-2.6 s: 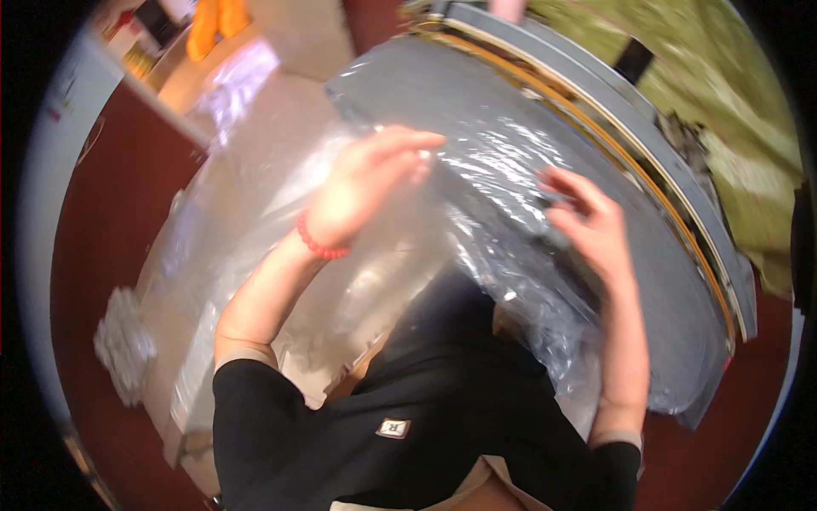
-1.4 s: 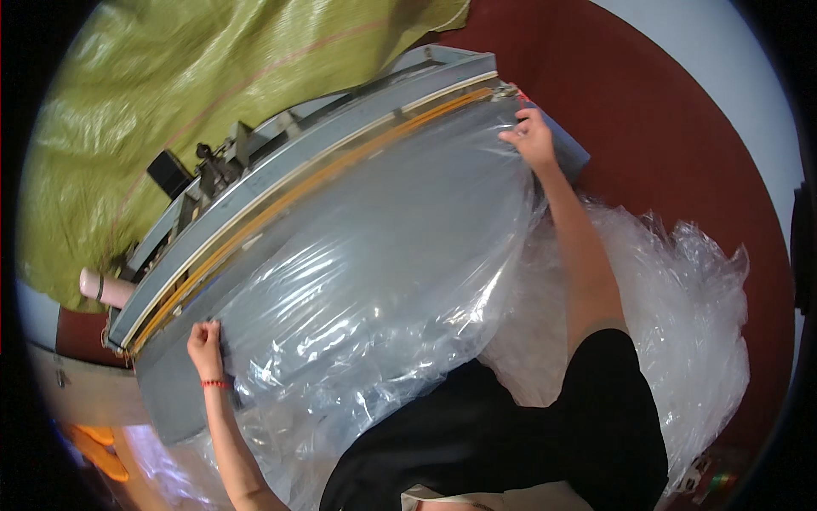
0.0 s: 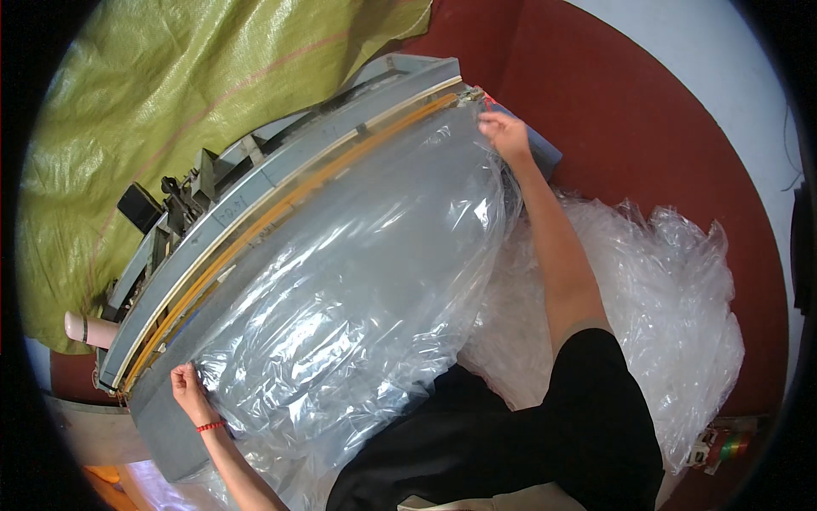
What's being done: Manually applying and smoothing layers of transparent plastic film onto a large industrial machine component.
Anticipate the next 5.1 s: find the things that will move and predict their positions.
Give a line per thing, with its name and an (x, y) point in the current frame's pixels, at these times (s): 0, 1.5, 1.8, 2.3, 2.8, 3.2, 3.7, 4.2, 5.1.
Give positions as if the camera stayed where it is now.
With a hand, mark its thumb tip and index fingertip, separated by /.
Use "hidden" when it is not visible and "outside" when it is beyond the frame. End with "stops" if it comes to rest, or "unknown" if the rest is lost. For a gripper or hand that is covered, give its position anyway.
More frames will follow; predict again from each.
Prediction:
transparent plastic film: (351, 300) (277, 396) (288, 391) (302, 384) (306, 319) (311, 303) (298, 324) (250, 393) (278, 383)
left hand: (186, 366)/(188, 373) (167, 436)/(149, 425) (179, 423)/(166, 413) (174, 392)/(170, 394) (135, 391)/(140, 392) (132, 382)/(136, 386) (132, 386)/(132, 383) (141, 406)/(141, 405) (221, 426)/(224, 413)
right hand: (480, 127)/(481, 117) (491, 123)/(498, 124) (509, 116)/(515, 115) (577, 124)/(575, 123) (468, 103)/(469, 103) (452, 98)/(457, 101) (454, 85)/(447, 101) (452, 93)/(457, 77) (290, 218)/(294, 215)

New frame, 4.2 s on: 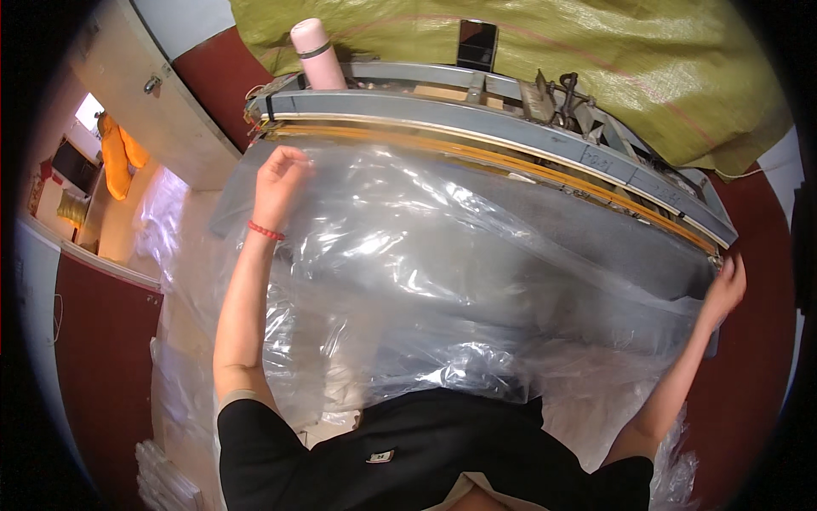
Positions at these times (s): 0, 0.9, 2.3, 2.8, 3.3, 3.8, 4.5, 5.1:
transparent plastic film: (447, 275) (453, 287) (455, 305) (463, 297) (471, 295) (485, 294) (477, 293) (528, 269)
left hand: (302, 161)/(303, 160) (380, 265)/(396, 259) (340, 200)/(334, 195) (355, 174)/(351, 171) (379, 164)/(369, 162) (370, 170)/(367, 165) (347, 179)/(343, 177) (288, 139)/(287, 148)
right hand: (731, 259)/(739, 252) (594, 203)/(593, 202) (723, 336)/(722, 335) (725, 347)/(723, 346) (726, 367)/(724, 365) (736, 339)/(734, 337) (745, 315)/(742, 312) (713, 256)/(714, 257)

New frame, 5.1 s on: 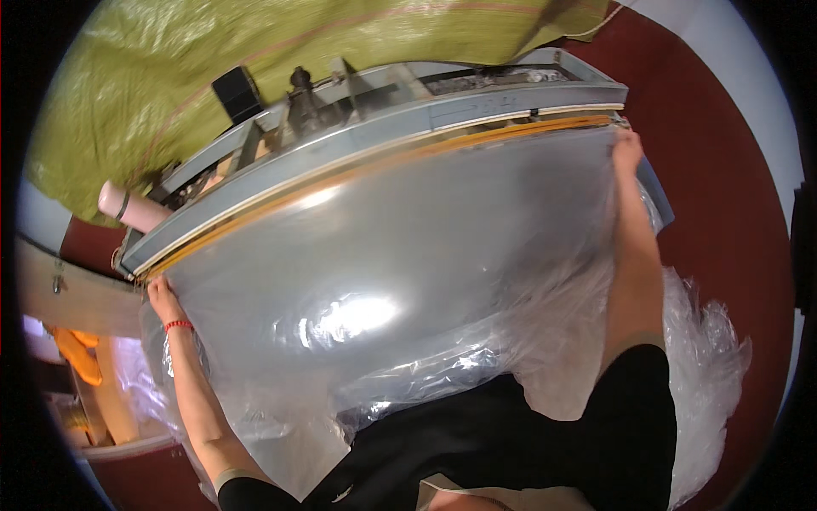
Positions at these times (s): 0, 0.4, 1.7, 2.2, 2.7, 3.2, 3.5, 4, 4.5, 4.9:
transparent plastic film: (396, 275) (403, 262) (303, 360) (326, 350) (358, 293) (363, 325) (366, 324) (370, 324) (376, 335) (379, 326)
left hand: (160, 273)/(164, 280) (164, 260)/(166, 268) (173, 326)/(165, 321) (275, 354)/(282, 339) (119, 348)/(92, 335) (283, 388)/(271, 388) (234, 275)/(223, 258) (290, 354)/(269, 319) (253, 278)/(245, 286) (250, 274)/(243, 271)
right hand: (621, 128)/(622, 128) (607, 118)/(610, 123) (239, 275)/(232, 240) (387, 199)/(390, 198) (634, 162)/(631, 166) (657, 182)/(658, 183) (656, 181)/(658, 182) (656, 182)/(657, 183) (655, 180)/(656, 181) (672, 184)/(670, 181)

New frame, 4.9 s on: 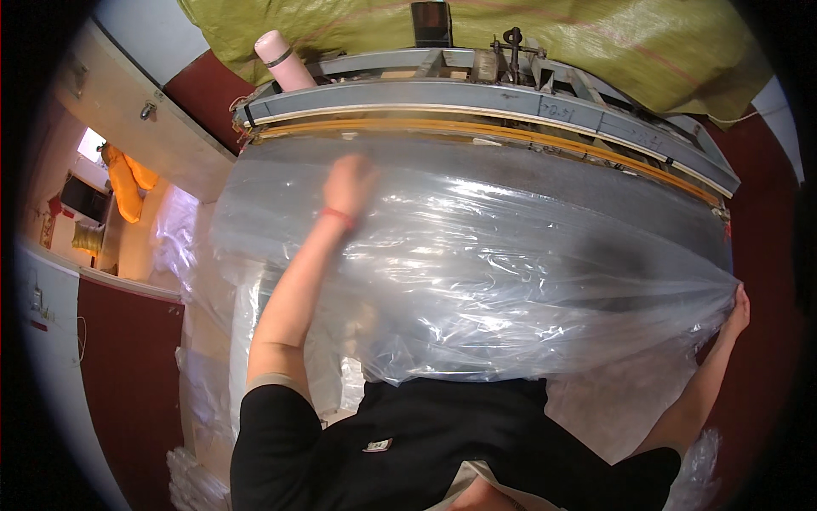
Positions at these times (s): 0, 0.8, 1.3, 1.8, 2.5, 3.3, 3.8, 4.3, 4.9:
transparent plastic film: (466, 275) (515, 238) (513, 241) (484, 272) (415, 292) (431, 273) (539, 275) (561, 281) (529, 283)
left hand: (376, 172)/(369, 167) (310, 125)/(305, 132) (300, 131)/(301, 136) (409, 151)/(408, 164) (405, 183)/(401, 179) (302, 209)/(298, 194) (281, 125)/(282, 127) (668, 349)/(675, 326) (596, 424)/(600, 426)
right hand: (741, 286)/(739, 283) (703, 193)/(705, 200) (706, 196)/(707, 200) (756, 246)/(764, 241) (418, 190)/(409, 195) (731, 261)/(731, 266) (729, 260)/(728, 268) (733, 265)/(729, 269) (734, 267)/(731, 269)

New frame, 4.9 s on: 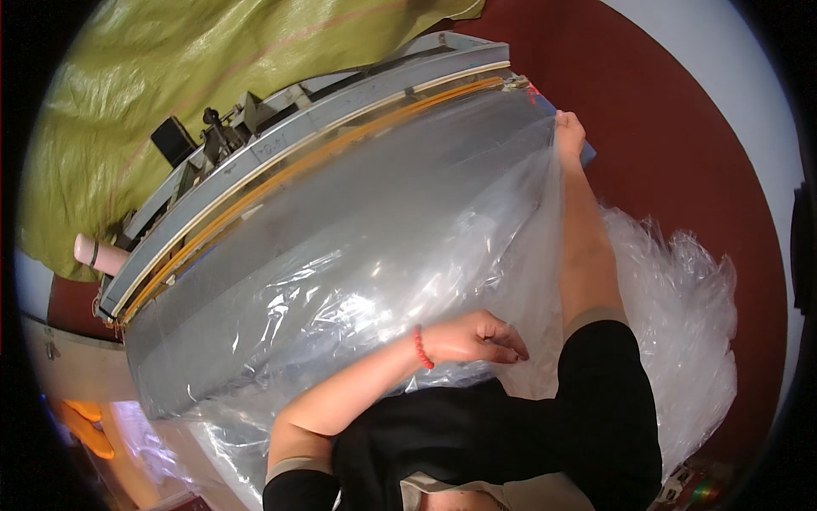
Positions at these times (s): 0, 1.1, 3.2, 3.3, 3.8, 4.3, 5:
transparent plastic film: (389, 281) (308, 345) (330, 263) (331, 259) (323, 273) (254, 319) (287, 323)
left hand: (512, 357)/(524, 351) (164, 413)/(140, 393) (145, 296)/(149, 303) (147, 294)/(149, 301) (147, 301)/(148, 303) (122, 348)/(116, 347) (112, 329)/(109, 331)
right hand: (560, 113)/(560, 117) (566, 108)/(569, 112) (486, 80)/(487, 87) (489, 82)/(492, 88) (494, 78)/(495, 80) (250, 186)/(258, 180) (438, 136)/(449, 139)

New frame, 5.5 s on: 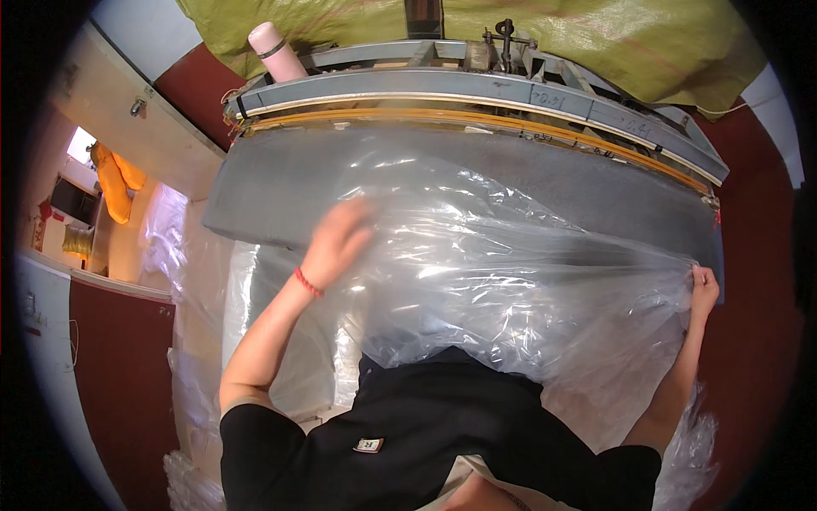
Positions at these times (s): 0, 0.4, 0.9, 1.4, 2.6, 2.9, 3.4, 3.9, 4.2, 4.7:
transparent plastic film: (472, 275) (455, 273) (460, 272) (461, 264) (492, 231) (487, 234) (475, 270) (456, 282) (468, 274) (404, 236)
left hand: (373, 239)/(373, 208) (335, 185)/(339, 180) (358, 187)/(355, 168) (362, 151)/(359, 144) (308, 118)/(308, 120) (296, 126)/(307, 129) (374, 148)/(375, 152) (430, 188)/(412, 185) (345, 328)/(348, 324) (188, 175)/(180, 180)
right hand: (698, 266)/(699, 274) (698, 267)/(698, 274) (698, 267)/(698, 273) (698, 267)/(698, 274) (671, 173)/(674, 179) (673, 174)/(672, 178) (671, 336)/(675, 345) (436, 148)/(431, 128) (599, 100)/(590, 103) (706, 223)/(701, 226)

